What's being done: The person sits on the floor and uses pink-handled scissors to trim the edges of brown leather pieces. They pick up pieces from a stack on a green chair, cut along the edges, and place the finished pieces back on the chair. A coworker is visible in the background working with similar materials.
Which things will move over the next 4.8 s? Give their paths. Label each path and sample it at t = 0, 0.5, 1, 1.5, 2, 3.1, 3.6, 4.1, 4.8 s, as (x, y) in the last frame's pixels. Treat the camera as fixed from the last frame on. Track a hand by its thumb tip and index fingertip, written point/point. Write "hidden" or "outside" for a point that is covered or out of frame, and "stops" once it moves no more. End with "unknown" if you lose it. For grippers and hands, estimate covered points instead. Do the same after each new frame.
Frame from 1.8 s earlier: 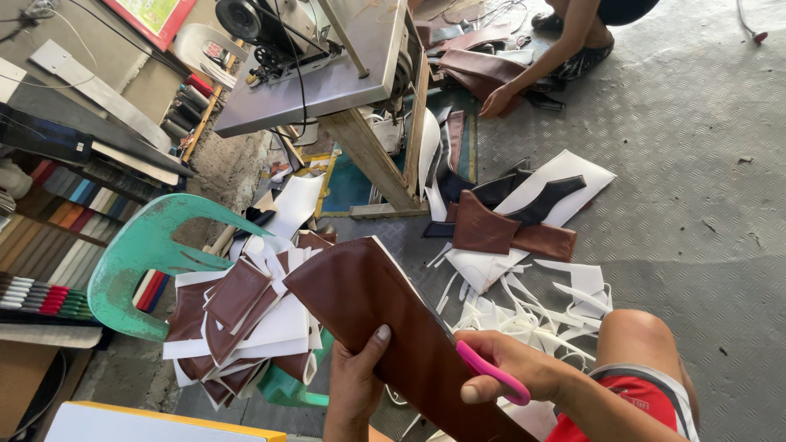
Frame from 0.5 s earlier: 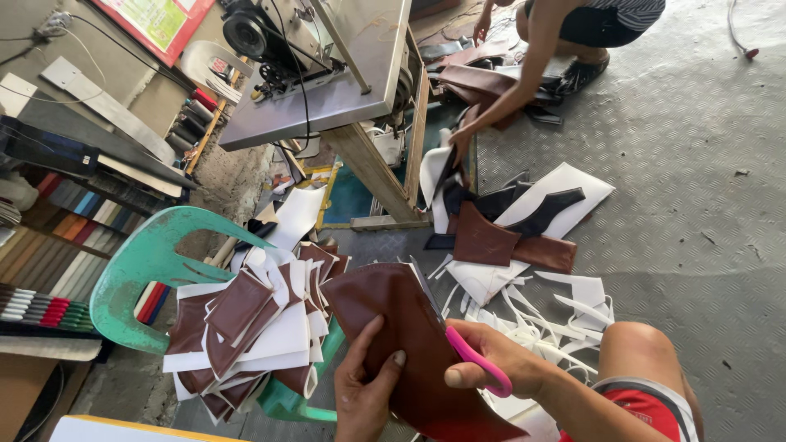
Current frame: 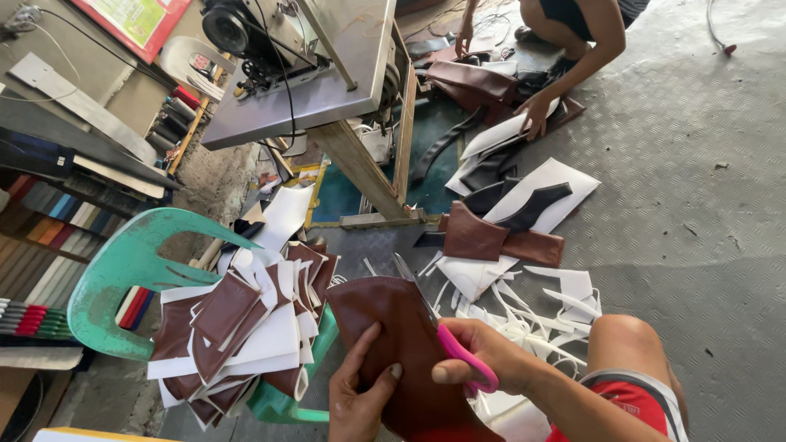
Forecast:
pink-handled scissors: (442, 331) (483, 340) (519, 369) (519, 381) (580, 386) hidden hidden (595, 366) (553, 393)
long brown leather piece: (399, 356) (371, 342) (386, 341) (401, 346) (402, 374) hidden hidden hidden hidden
square brown leather piece with white backing: (226, 307) (226, 307) (226, 307) (226, 307) (226, 307) (226, 307) (219, 305) (273, 320) (379, 349)
left hand: (396, 369)/(379, 327) (364, 354)/(352, 319) (377, 354)/(366, 320) (402, 367)/(397, 330) (414, 386)/(410, 369) (258, 299)/(222, 295) (246, 316)/(230, 312) unknown
right hand: (436, 371)/(437, 358) (471, 379)/(470, 356) (503, 393)/(509, 387) (504, 407)/(513, 393) (568, 398)/(561, 375) unknown

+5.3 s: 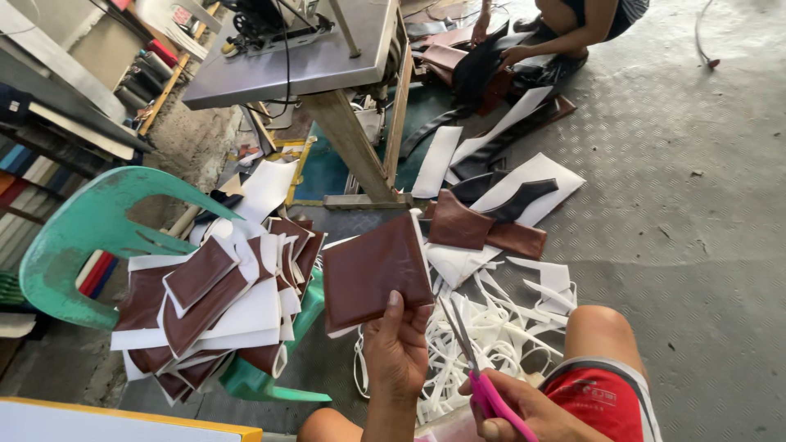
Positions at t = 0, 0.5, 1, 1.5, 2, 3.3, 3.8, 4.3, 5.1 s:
pink-handled scissors: (476, 372) (444, 356) (441, 350) (442, 350) (441, 350) (445, 341) (445, 332) stops
square brown leather piece with white backing: (375, 273) (354, 283) (348, 296) (355, 299) (357, 310) (374, 321) (377, 330) (374, 336) (371, 331)
left hand: (394, 296)/(395, 285) (383, 306)/(378, 299) (385, 315)/(384, 315) (394, 317)/(389, 310) (401, 329)/(385, 313) (412, 352)/(395, 330) (419, 364)/(406, 344) (412, 368)/(398, 349) (380, 351)/(376, 335)
right hand: (487, 426)/(466, 392) (453, 406)/(429, 384) (452, 400)/(422, 373) (450, 396)/(425, 375) (446, 392)/(427, 376) (445, 371)/(435, 357) (448, 366)/(431, 348) (443, 377)/(431, 361) (438, 372)/(430, 353)

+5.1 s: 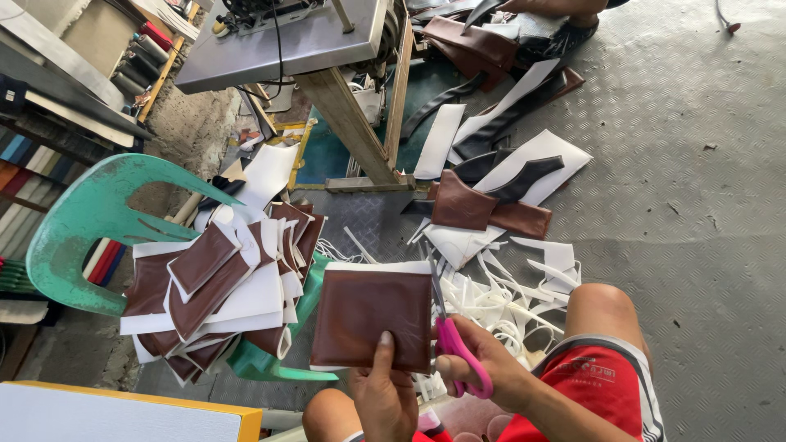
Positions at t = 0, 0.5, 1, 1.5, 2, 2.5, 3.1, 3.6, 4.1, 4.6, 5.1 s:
pink-handled scissors: (443, 322) (456, 335) (466, 347) (466, 344) (466, 345) (466, 343) (466, 337) (463, 331) (461, 327) (461, 313) (496, 278)
square brown leather piece with white backing: (372, 318) (359, 303) (361, 294) (364, 292) (381, 299) (392, 311) (405, 326) (410, 345) (412, 347) (412, 344) (422, 300)
left hand: (382, 338)/(378, 322) (364, 328)/(349, 305) (358, 321)/(357, 299) (360, 316)/(358, 295) (374, 313)/(375, 297) (388, 323)/(386, 302) (402, 335)/(406, 317) (410, 350)/(415, 331) (411, 352)/(413, 330) (411, 356)/(417, 336) (392, 343)/(407, 305)
right hand: (439, 359)/(432, 339) (473, 377)/(444, 359) (490, 391)/(461, 373) (483, 393)/(460, 373) (483, 395)/(461, 374) (472, 386)/(453, 369) (470, 381)/(452, 364) (469, 374)/(446, 354) (471, 368)/(443, 347) (459, 358)/(444, 341) (452, 299)/(461, 276)

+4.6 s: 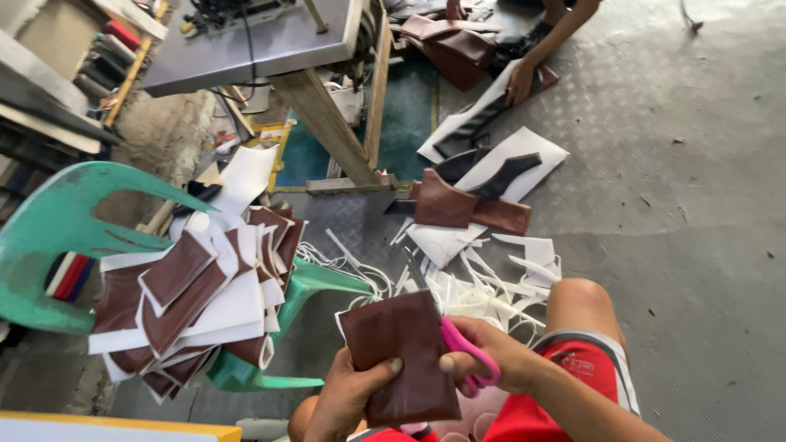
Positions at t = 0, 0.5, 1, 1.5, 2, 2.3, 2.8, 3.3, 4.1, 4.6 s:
pink-handled scissors: (445, 322) (477, 285) (460, 373) (449, 353) (449, 352) (448, 346) (445, 343) (451, 341) (459, 324) (461, 335)
square brown leather piece with white backing: (398, 356) (406, 311) (354, 304) (352, 305) (350, 305) (359, 310) (366, 315) (378, 325) (386, 335) (424, 388)
left hand: (397, 368)/(403, 347) (377, 356)/(391, 316) (341, 331)/(348, 315) (342, 329)/(352, 315) (343, 331)/(350, 316) (353, 340)/(360, 325) (358, 343)/(365, 328) (370, 350)/(377, 339) (375, 360)/(380, 347) (408, 348)/(404, 304)
right hand: (444, 368)/(429, 351) (435, 308)/(443, 285) (482, 428)/(450, 399) (457, 408)/(439, 378) (452, 400)/(445, 380) (454, 400)/(443, 379) (449, 392)/(439, 371) (446, 382)/(438, 364) (456, 369)/(441, 339) (456, 390)/(446, 356)

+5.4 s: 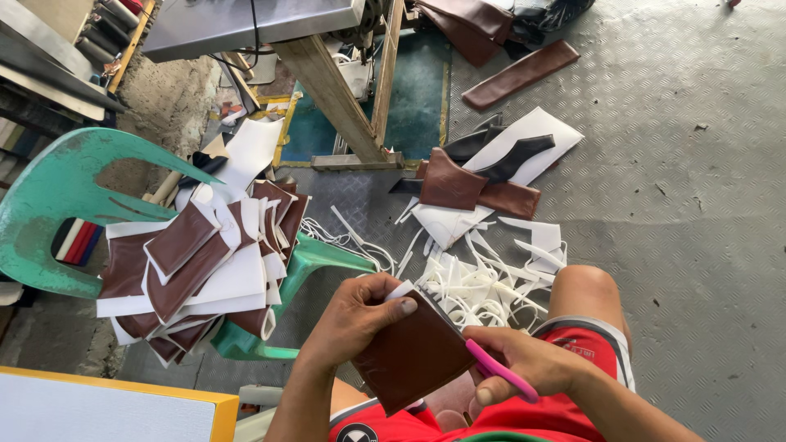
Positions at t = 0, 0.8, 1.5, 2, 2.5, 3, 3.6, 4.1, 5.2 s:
pink-handled scissors: (470, 345) (463, 342) (455, 327) (494, 258) (455, 299) (463, 334) (462, 326) (462, 332) (456, 314)
square brown leather piece with white backing: (411, 350) (409, 349) (407, 347) (433, 283) (377, 273) (358, 266) (362, 267) (369, 275) (398, 308)
left hand: (411, 305)/(409, 305) (415, 307)/(410, 307) (423, 303)/(419, 305) (415, 292)/(400, 282) (363, 280)/(362, 258) (348, 273)/(347, 250) (354, 277)/(353, 255) (359, 283)/(358, 262) (393, 311)/(392, 284)
right hand: (483, 402)/(476, 370) (465, 393)/(461, 368) (454, 372)/(459, 354) (453, 291)/(456, 268) (437, 337)/(436, 319) (481, 388)/(453, 360) (479, 379)/(452, 353) (471, 381)/(456, 361) (456, 357)/(439, 341)

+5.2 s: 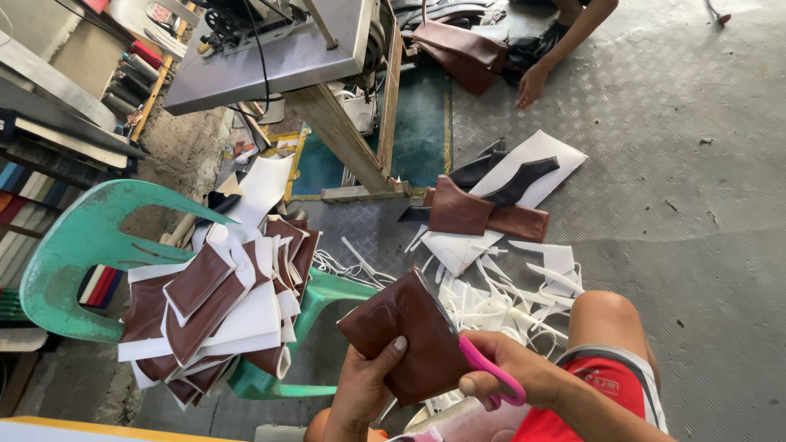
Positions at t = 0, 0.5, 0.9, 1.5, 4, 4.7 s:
pink-handled scissors: (463, 341) (459, 341) (461, 352) (458, 351) (482, 358) (446, 386)
square brown leather piece with white backing: (405, 338) (409, 356) (430, 382) (423, 382) hidden hidden
square brown leather piece with white backing: (198, 281) (198, 281) (198, 281) (198, 281) (232, 255) (298, 322)
left hand: (400, 340)/(398, 313) (399, 358)/(405, 338) (416, 376)/(421, 365) (406, 375)/(413, 363) (239, 304)/(243, 291) (368, 314)/(363, 306)
right hand: (465, 386)/(448, 369) (463, 379)/(458, 369) (465, 388)/(453, 375) (458, 385)/(458, 377) (517, 403)/(502, 368) outside/(446, 414)

